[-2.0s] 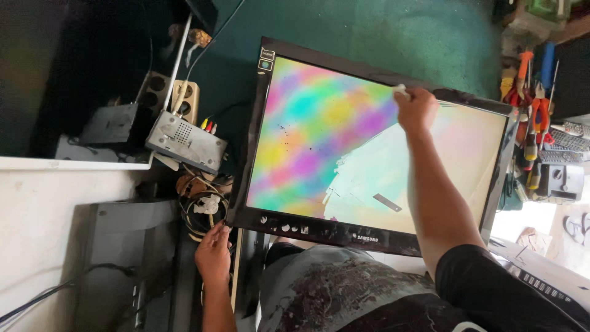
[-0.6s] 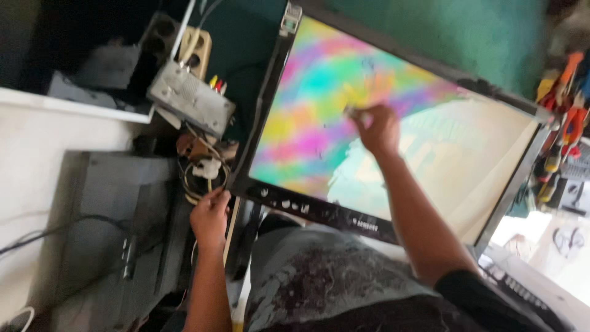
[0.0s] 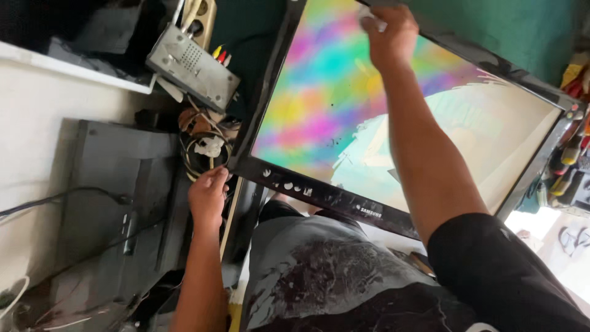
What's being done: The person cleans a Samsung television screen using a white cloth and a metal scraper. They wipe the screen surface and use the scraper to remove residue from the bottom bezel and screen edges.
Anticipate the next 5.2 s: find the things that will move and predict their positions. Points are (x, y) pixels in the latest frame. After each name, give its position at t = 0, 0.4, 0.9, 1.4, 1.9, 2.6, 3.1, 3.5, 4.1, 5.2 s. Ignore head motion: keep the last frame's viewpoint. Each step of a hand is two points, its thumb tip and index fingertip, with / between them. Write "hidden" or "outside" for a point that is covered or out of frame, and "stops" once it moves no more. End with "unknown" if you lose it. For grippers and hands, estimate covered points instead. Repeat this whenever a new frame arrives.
small soiled white cloth wad: (371, 18) (369, 76) (334, 154) (340, 134) (351, 122) (389, 28) (330, 146) (370, 103) (336, 121) (353, 110)
left hand: (223, 170)/(223, 166) (223, 172)/(226, 168) (222, 168)/(224, 164) (223, 171)/(222, 166) (220, 173)/(221, 169) (221, 171)/(223, 170) (223, 170)/(219, 165) (226, 170)/(217, 162) (226, 168)/(218, 160) (208, 171)/(206, 166)
right hand: (361, 22)/(365, 12) (358, 74)/(363, 74) (333, 152)/(329, 147) (344, 128)/(342, 126) (359, 117)/(359, 111) (379, 35)/(386, 34) (328, 140)/(329, 135) (369, 104)/(373, 95) (339, 127)/(337, 119) (350, 113)/(349, 101)

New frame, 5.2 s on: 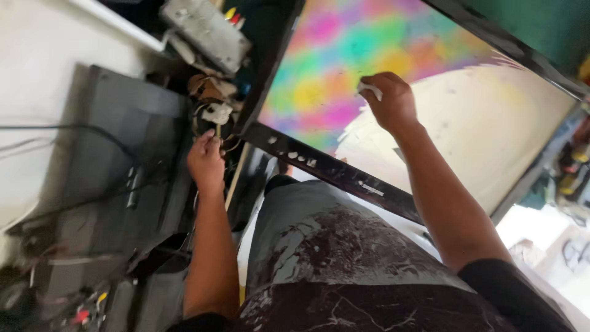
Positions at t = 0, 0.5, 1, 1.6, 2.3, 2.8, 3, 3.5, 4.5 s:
small soiled white cloth wad: (368, 89) (357, 112) (369, 115) stops
larger crumpled white cloth: (217, 113) (223, 102) (326, 132) (371, 148) (383, 154) (372, 132) (368, 134) (348, 141) (320, 151)
left hand: (218, 136)/(217, 130) (224, 108)/(219, 105) (306, 128)/(313, 124) (387, 172)/(368, 133) (374, 146)/(369, 128) (371, 142)/(361, 127) (355, 132)/(354, 129) (336, 136)/(332, 120) (309, 147)/(306, 136)
right hand: (364, 92)/(365, 78) (356, 114)/(354, 107) (339, 140)/(335, 125) (378, 142)/(383, 137) (385, 163)/(386, 143) (381, 141)/(380, 137) (384, 138)/(381, 137) (366, 137)/(365, 134) (350, 148)/(357, 127)

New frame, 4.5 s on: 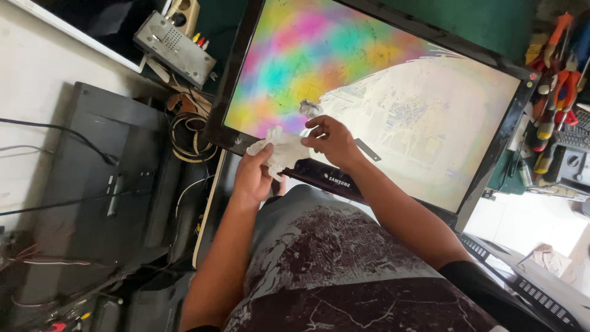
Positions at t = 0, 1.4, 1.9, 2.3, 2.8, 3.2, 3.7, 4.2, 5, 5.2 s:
larger crumpled white cloth: (280, 150) (294, 156) (310, 148) (292, 125) (433, 54) (291, 45) (263, 48) (355, 70) (292, 111) (293, 117)
left hand: (272, 149)/(270, 141) (289, 153)/(281, 144) (267, 163)/(265, 153) (236, 157)/(234, 152) (207, 166)/(205, 161) (203, 162)/(203, 158) (208, 171)/(209, 168) (214, 167)/(215, 165) (217, 177)/(218, 173) (218, 173)/(218, 170)
right hand: (303, 142)/(308, 123) (309, 150)/(303, 133) (319, 157)/(314, 147) (304, 128)/(297, 125) (428, 66)/(431, 59) (304, 39)/(296, 37) (279, 47)/(263, 47) (354, 79)/(353, 70) (301, 117)/(294, 112) (299, 118)/(296, 115)

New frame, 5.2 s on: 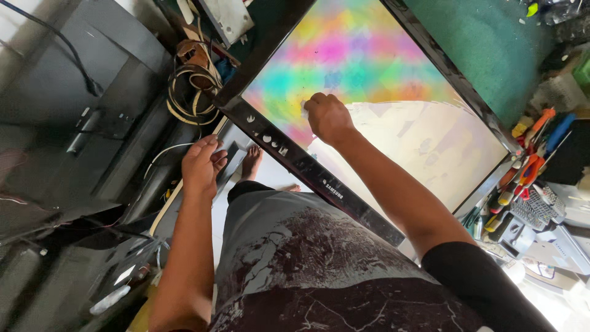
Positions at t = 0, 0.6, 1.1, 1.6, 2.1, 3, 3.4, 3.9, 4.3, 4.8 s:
larger crumpled white cloth: (306, 108) (345, 61) (337, 87) (345, 101) (354, 123) (312, 136) (319, 120) (421, 109) (361, 61) (340, 35)
left hand: (214, 140)/(214, 137) (206, 144)/(209, 139) (230, 139)/(229, 134) (337, 102)/(334, 92) (344, 119)/(347, 107) (310, 133)/(312, 126) (311, 116)/(312, 112) (322, 78)/(313, 63) (236, 86)/(234, 80) (214, 104)/(213, 99)
right hand: (312, 111)/(309, 107) (351, 59)/(355, 58) (348, 85)/(341, 77) (356, 108)/(358, 98) (360, 126)/(371, 112) (314, 135)/(319, 122) (323, 123)/(324, 108) (410, 108)/(425, 101) (360, 65)/(357, 61) (342, 31)/(338, 24)

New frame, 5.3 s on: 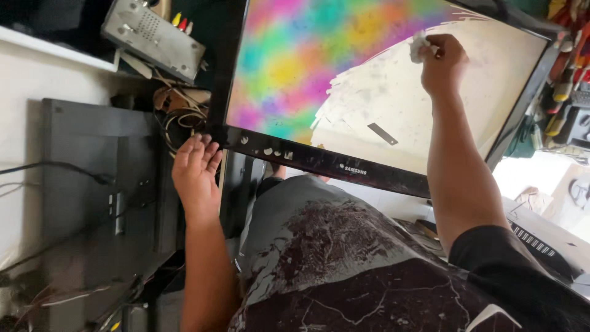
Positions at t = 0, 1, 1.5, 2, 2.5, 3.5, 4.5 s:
larger crumpled white cloth: (421, 47) (221, 124) (268, 85) (290, 10) outside (287, 11) hidden
flat metal scraper blade: (383, 134) (383, 134) (383, 134) (388, 133) (393, 133) (408, 156) (453, 117)
left hand: (201, 142)/(199, 136) (197, 142)/(196, 136) (271, 108)/(247, 79) (277, 35)/(273, 23) outside (421, 162)/(393, 133) (226, 148)/(219, 145)
right hand: (419, 51)/(422, 40) (228, 121)/(228, 121) (283, 89)/(283, 80) (365, 87)/(365, 75) (397, 143)/(401, 138) (408, 174)/(417, 163) (448, 122)/(459, 110)

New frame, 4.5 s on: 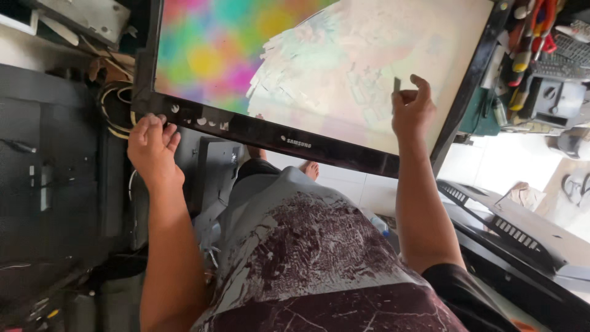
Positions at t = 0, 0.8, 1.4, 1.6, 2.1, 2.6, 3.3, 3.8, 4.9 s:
flat metal scraper blade: (396, 88) (285, 79) (264, 99) (272, 87) (276, 79) (273, 87) (257, 109) (275, 67) (289, 42)
left hand: (151, 120)/(147, 118) (114, 87)/(116, 87) (110, 92)/(117, 92) (111, 90)/(119, 90) (110, 92)/(118, 92) (109, 91)/(117, 92) (114, 93)/(121, 94) stops
right hand: (395, 95)/(404, 81) (295, 84)/(293, 88) (274, 97)/(273, 103) (284, 86)/(283, 96) (280, 99)/(284, 105) (276, 99)/(285, 107) (265, 108)/(274, 114) (292, 75)/(288, 80) (304, 54)/(297, 49)

